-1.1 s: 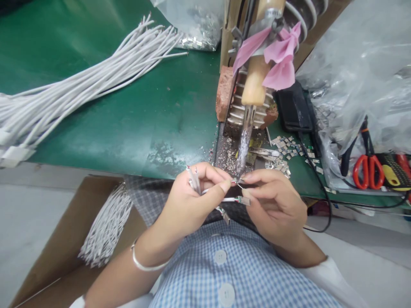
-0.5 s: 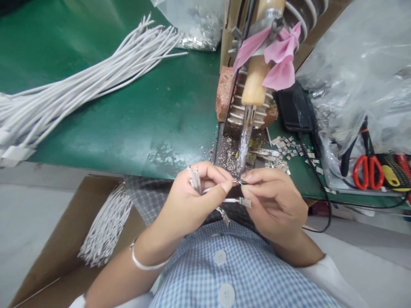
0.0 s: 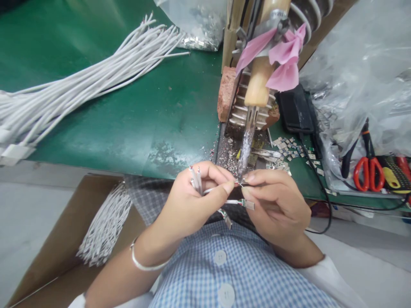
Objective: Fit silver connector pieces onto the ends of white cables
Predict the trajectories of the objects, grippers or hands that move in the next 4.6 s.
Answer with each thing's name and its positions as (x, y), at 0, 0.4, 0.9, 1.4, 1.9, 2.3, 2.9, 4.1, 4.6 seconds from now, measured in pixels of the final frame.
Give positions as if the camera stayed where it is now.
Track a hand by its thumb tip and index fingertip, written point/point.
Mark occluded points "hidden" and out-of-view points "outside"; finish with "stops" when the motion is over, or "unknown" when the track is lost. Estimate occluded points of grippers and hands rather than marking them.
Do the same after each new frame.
handful of white cables: (207, 192) (207, 195) (206, 197) (212, 209) (208, 204) (207, 197) (207, 192) (208, 204) (224, 222)
silver connector piece: (242, 182) (241, 185) (241, 187) (241, 205) (244, 201) (245, 189) (243, 182) (246, 200) hidden
left hand: (234, 184)/(229, 190) (234, 189)/(229, 195) (235, 190)/(230, 198) (234, 210)/(233, 217) (236, 200)/(230, 209) (232, 189)/(229, 197) (234, 185)/(234, 194) (236, 197)/(226, 208) (241, 234)/(227, 233)
right hand: (246, 192)/(246, 199) (246, 196)/(245, 203) (248, 197)/(247, 202) (251, 208)/(234, 206) (259, 201)/(252, 201) (250, 200)/(251, 202) (248, 193)/(248, 200) (256, 214)/(258, 228) (235, 228)/(233, 218)

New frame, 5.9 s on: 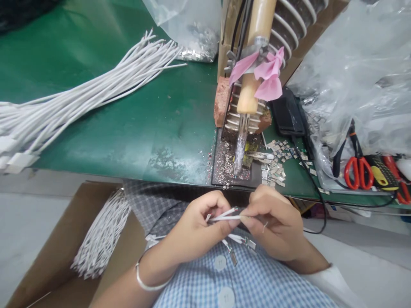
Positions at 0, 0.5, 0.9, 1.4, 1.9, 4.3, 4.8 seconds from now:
handful of white cables: (220, 218) (224, 226) (218, 224) (218, 222) (225, 231) hidden hidden
left hand: (241, 218)/(224, 223) (229, 201)/(216, 227) (237, 223)/(235, 233) (238, 221)/(234, 234) (234, 231)/(241, 235) unknown
right hand: (246, 218)/(244, 221) (247, 218)/(248, 227) (251, 215)/(246, 223) (253, 208)/(249, 215) (249, 227)/(256, 238) (380, 117)/(376, 115) (363, 161)/(360, 161)

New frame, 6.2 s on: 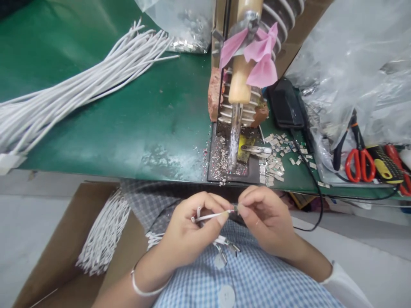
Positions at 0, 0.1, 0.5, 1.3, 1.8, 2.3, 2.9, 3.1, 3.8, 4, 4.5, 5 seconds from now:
handful of white cables: (205, 217) (205, 217) (202, 208) (201, 192) (202, 187) (202, 185) (200, 186) (201, 187) (200, 187) (200, 190) stops
silver connector piece: (236, 208) (236, 207) (235, 201) (235, 185) (235, 179) stops
left hand: (227, 214)/(226, 220) (225, 213)/(224, 220) (224, 205)/(219, 212) (223, 185)/(218, 192) (226, 180)/(219, 186) (226, 178)/(220, 186) (224, 179)/(220, 185) (222, 180)/(220, 185) (222, 180)/(220, 187) (222, 182)/(218, 189) (225, 183)/(222, 190) (224, 182)/(222, 190)
right hand: (240, 210)/(243, 210) (239, 210)/(240, 210) (270, 210)/(253, 213) (242, 197)/(242, 202) (245, 195)/(243, 202) (243, 193)/(243, 199) (241, 192)/(241, 198) (242, 193)/(241, 197) (242, 193)/(241, 197) (241, 196)/(239, 201) (242, 194)/(240, 198) (241, 192)/(239, 196)

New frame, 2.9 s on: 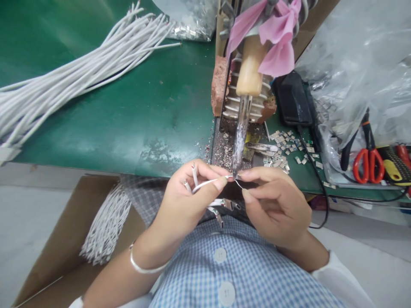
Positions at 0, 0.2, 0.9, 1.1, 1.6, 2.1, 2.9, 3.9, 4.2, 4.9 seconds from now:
left hand: (228, 178)/(224, 185) (226, 179)/(224, 185) (225, 179)/(224, 187) (225, 181)/(222, 189) (229, 182)/(226, 190) (228, 181)/(226, 190) (227, 183)/(225, 192) (228, 185)/(227, 193) (228, 182)/(226, 191) (230, 186)/(227, 195)

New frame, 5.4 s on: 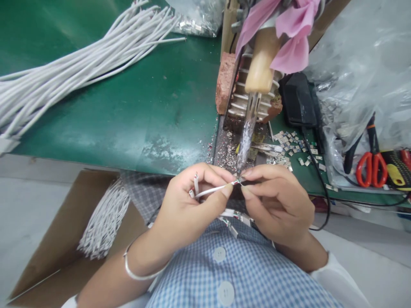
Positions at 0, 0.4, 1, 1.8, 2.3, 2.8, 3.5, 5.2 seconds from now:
handful of white cables: (205, 192) (205, 191) (209, 203) (206, 202) (206, 196) (204, 192) (203, 191) hidden
silver connector piece: (241, 179) (242, 178) (245, 195) (243, 197) (241, 184) (241, 180) (242, 178) (239, 186)
left hand: (233, 185)/(230, 194) (231, 186)/(230, 195) (235, 200)/(233, 209) (233, 198)/(232, 205) (230, 191)/(231, 198) (230, 186)/(231, 193) (231, 186)/(232, 191) unknown
right hand: (246, 193)/(246, 197) (246, 191)/(246, 196) (258, 199)/(253, 201) (257, 194)/(252, 192) (249, 195)/(249, 199) (247, 190)/(249, 194) (246, 190)/(247, 195) (245, 208)/(250, 212)

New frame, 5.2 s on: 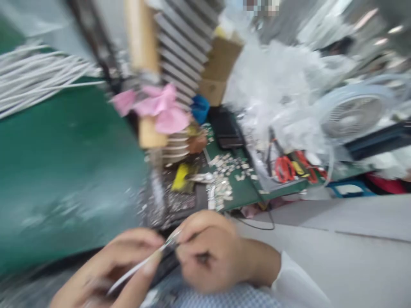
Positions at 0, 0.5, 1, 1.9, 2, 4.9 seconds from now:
handful of white cables: hidden hidden outside (173, 289) (164, 291) hidden

